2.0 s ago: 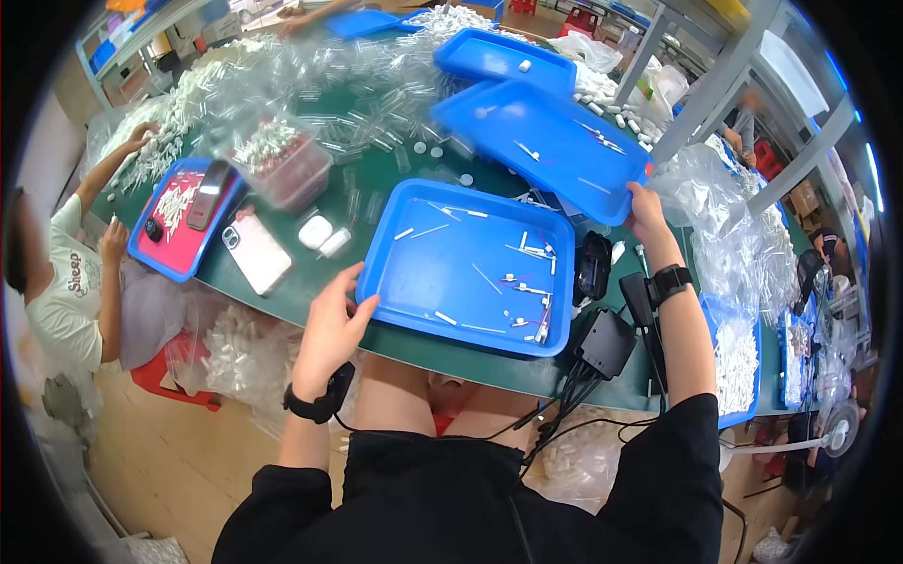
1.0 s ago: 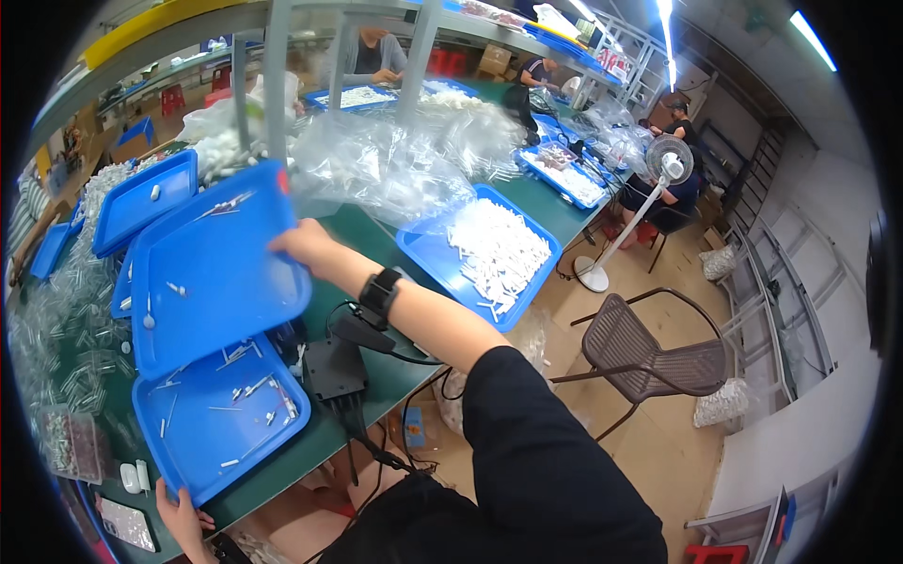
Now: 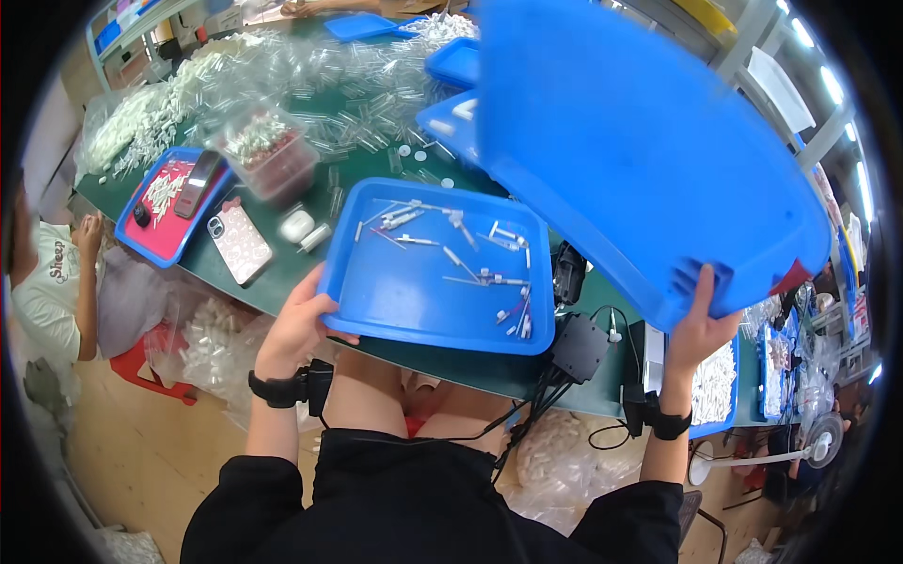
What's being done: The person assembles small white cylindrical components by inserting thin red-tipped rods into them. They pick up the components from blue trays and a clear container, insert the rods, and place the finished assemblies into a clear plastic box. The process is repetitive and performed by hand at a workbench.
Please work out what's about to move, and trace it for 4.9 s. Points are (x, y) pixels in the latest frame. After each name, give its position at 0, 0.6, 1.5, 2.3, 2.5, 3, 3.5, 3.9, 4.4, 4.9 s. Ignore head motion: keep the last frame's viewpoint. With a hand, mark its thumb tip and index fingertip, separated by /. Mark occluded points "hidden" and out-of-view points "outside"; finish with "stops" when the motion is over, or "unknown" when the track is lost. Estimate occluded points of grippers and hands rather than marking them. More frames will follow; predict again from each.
blue tray with red tag: (642, 162) (699, 244) (401, 333) (434, 311) (429, 302) stops
blue tray with a few scattered parts: (437, 265) (480, 168) (493, 139) stops
thin white rod with round cap: hidden hidden hidden (554, 143) (498, 167) (426, 308) (416, 319) (416, 327) (401, 329) (397, 339)
white cylinder with short tip: hidden hidden hidden hidden hidden (607, 249) (592, 262) (617, 259) (604, 252) (604, 252)
clear plastic bag: (687, 201) (687, 201) (687, 201) (687, 201) (687, 201) (687, 201) (687, 201) (687, 201) (728, 220) (714, 239)
left hand: (335, 302)/(347, 260) (382, 196)/(396, 164) (289, 291)/(292, 261) (310, 301)/(303, 265) (332, 326)/(335, 285) (414, 323)/(421, 301) (404, 339)/(405, 319) (407, 339)/(409, 317) (394, 337)/(392, 315) (385, 349)/(380, 325)
right hand: (704, 269)/(712, 258) (712, 336)/(704, 329) (576, 233)/(594, 233) (542, 139)/(542, 130) (515, 184)/(510, 158) (501, 348)/(492, 317) (601, 277)/(593, 254) (623, 251)/(632, 238) (679, 228)/(684, 222) (660, 237)/(665, 235)

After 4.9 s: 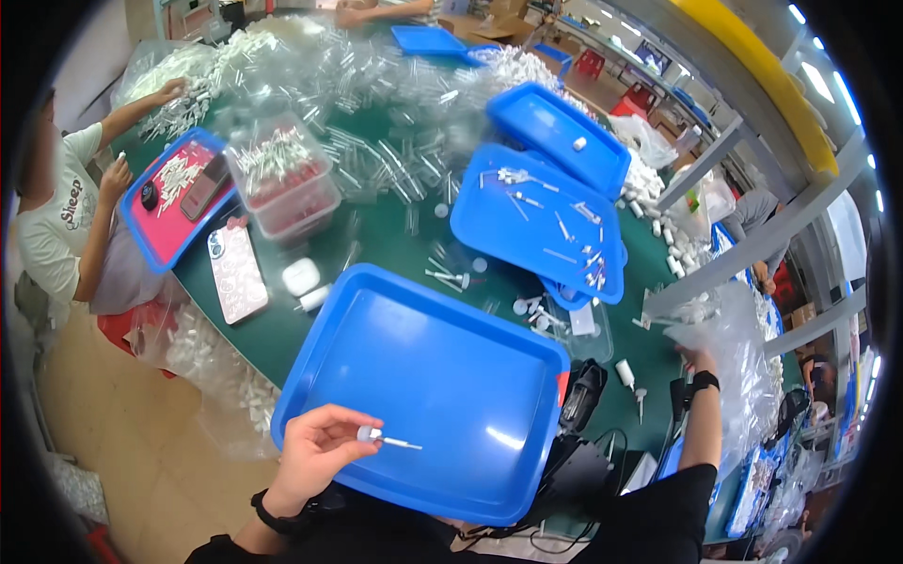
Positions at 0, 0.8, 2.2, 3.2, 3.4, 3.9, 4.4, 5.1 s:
thin white rod with round cap: (384, 439) (371, 424) (375, 456) hidden hidden hidden (404, 503) (391, 498)
white cylinder with clear tube: hidden (461, 450) (406, 464) (435, 472) (438, 479) (431, 501) (431, 508) (415, 508)
clear plastic bag: (734, 367) (708, 368) stops
left hand: (369, 446)/(368, 421) (355, 433)/(340, 414) (376, 463)/(371, 453) (403, 476)/(403, 465) (408, 484)/(412, 478) (403, 505)/(419, 501) (388, 500)/(403, 492) (390, 515)/(387, 486)
right hand: (680, 343)/(684, 341) (440, 467)/(434, 426) (418, 465)/(417, 434) (457, 494)/(467, 464) (451, 497)/(468, 463) (435, 517)/(455, 482) (424, 510)/(430, 485) (418, 512)/(422, 500)

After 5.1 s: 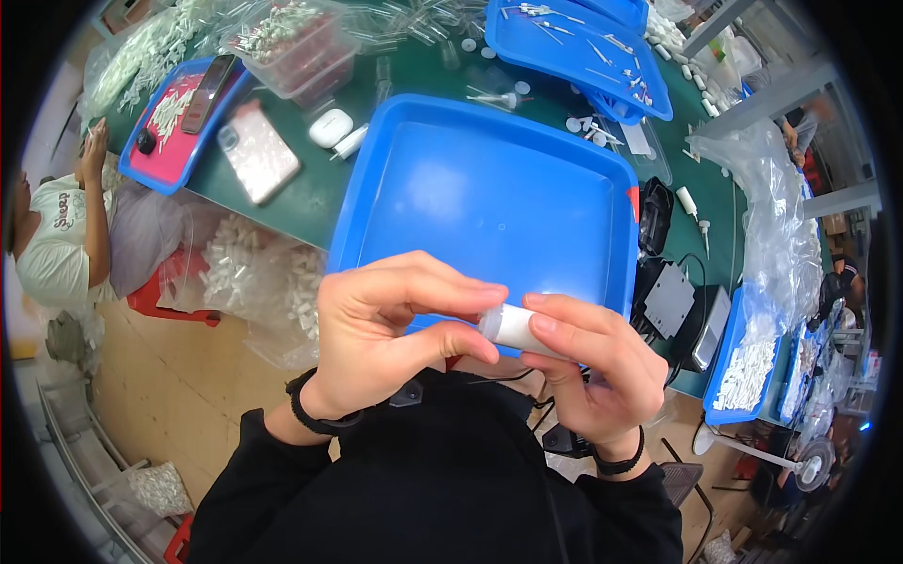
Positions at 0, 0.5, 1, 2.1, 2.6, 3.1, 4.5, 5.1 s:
thin white rod with round cap: (491, 323) (490, 313) (516, 292) (549, 299) (524, 293) (518, 363) hidden (490, 433)
white cylinder with clear tube: (523, 330) (509, 319) (536, 300) (541, 317) (517, 312) (511, 373) hidden (481, 435)
left hand: (492, 349)/(486, 302) (480, 330)/(489, 293) (496, 317)/(504, 266) (479, 322)/(479, 285) (512, 330)/(500, 283) (513, 382)/(506, 352) (496, 462)/(515, 432) (494, 450)/(499, 428)
right hand: (524, 341)/(534, 311) (528, 335)/(521, 317) (531, 306)/(529, 272) (573, 270)/(532, 342) (536, 275)/(495, 320) (524, 354)/(485, 395) (487, 434)/(480, 478) (498, 391)/(442, 438)

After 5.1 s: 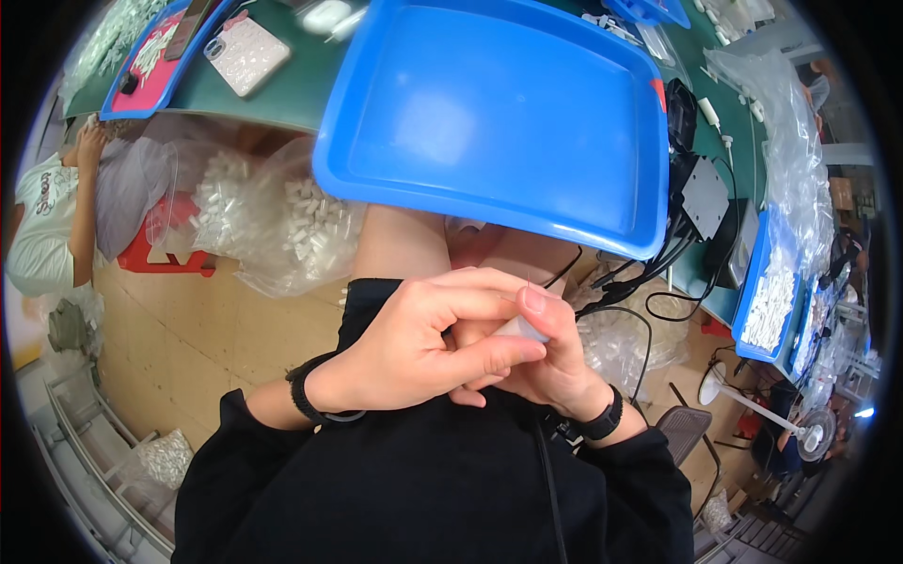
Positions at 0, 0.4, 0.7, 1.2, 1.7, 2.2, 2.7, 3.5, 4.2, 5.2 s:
blue tray with red tag: (494, 123) (494, 123) (494, 123) (494, 123) (510, 105) (510, 84) stops
thin white rod with round cap: (525, 330) (498, 291) (396, 256) hidden hidden hidden hidden hidden hidden hidden
white cylinder with clear tube: (514, 334) (485, 298) (394, 262) hidden hidden hidden hidden hidden hidden hidden
blue tray of small white tubes: (768, 293) (768, 293) (768, 293) (768, 293) (768, 293) (768, 293) (768, 293) (768, 293) (746, 283) (792, 323)
left hand: (532, 353)/(535, 326) (504, 330)/(523, 274) (393, 267)/(406, 236) (285, 207)/(285, 222) (351, 157)/(358, 165) outside/(250, 2) outside (376, 2)/(364, 10) (409, 146)/(415, 110) unknown
right hand: (536, 267)/(462, 343) (512, 228)/(444, 296) (468, 243)/(394, 278) (485, 297)/(478, 281) (559, 239)/(572, 213) (643, 288)/(643, 219) (690, 267)/(685, 213) (777, 333)/(761, 336) (746, 340)/(752, 361) (789, 389)/(787, 380)

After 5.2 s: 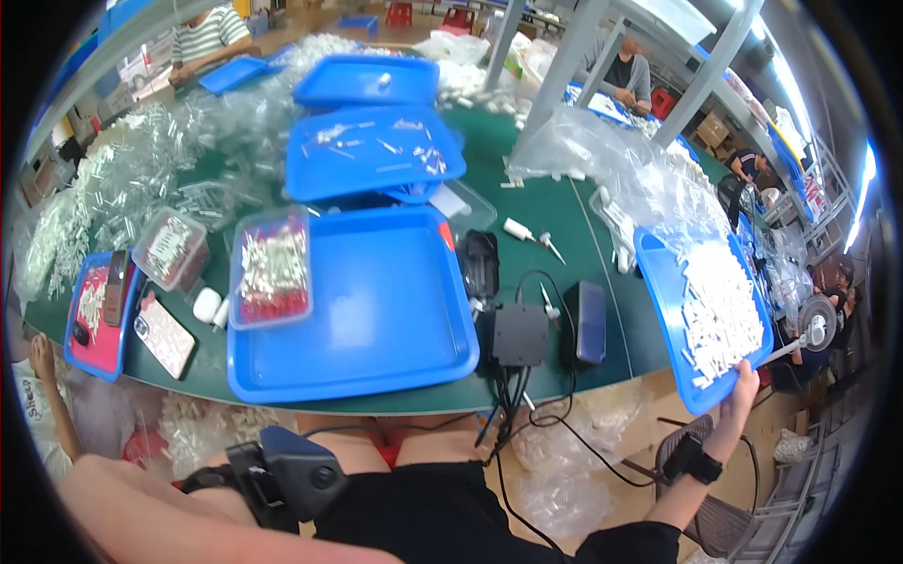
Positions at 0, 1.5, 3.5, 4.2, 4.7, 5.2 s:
blue tray of small white tubes: (705, 313) (561, 209) (398, 154) stops
right hand: (738, 360)/(732, 356) (648, 257)/(636, 251) unknown

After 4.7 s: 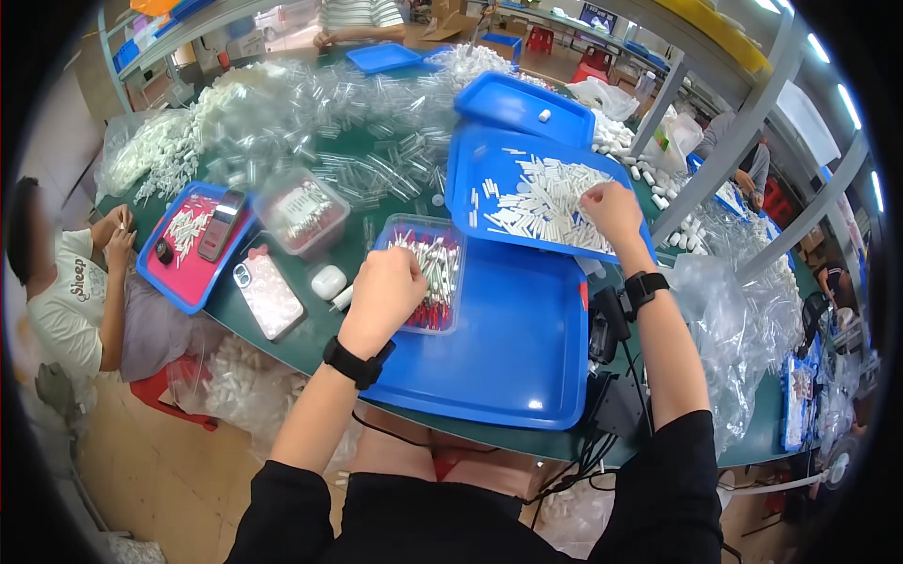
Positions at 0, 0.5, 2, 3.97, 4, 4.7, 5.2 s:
thin rod with red wire tip: hidden hidden (548, 420) (508, 408) (507, 409) (514, 431) (513, 440)
small white tube: hidden hidden (567, 424) (555, 428) (558, 429) (543, 432) (550, 432)
left hand: (413, 278)/(413, 267) (430, 252)/(421, 252) (526, 417)/(538, 408) (486, 409)/(508, 387) (485, 410)/(507, 390) (497, 433)/(518, 419) (488, 449)/(501, 431)
right hand: (584, 200)/(589, 196) (606, 213)/(601, 209) (557, 429)/(569, 416) (555, 434)/(562, 424) (558, 432)/(566, 422) (550, 432)/(553, 425) (552, 434)/(553, 424)

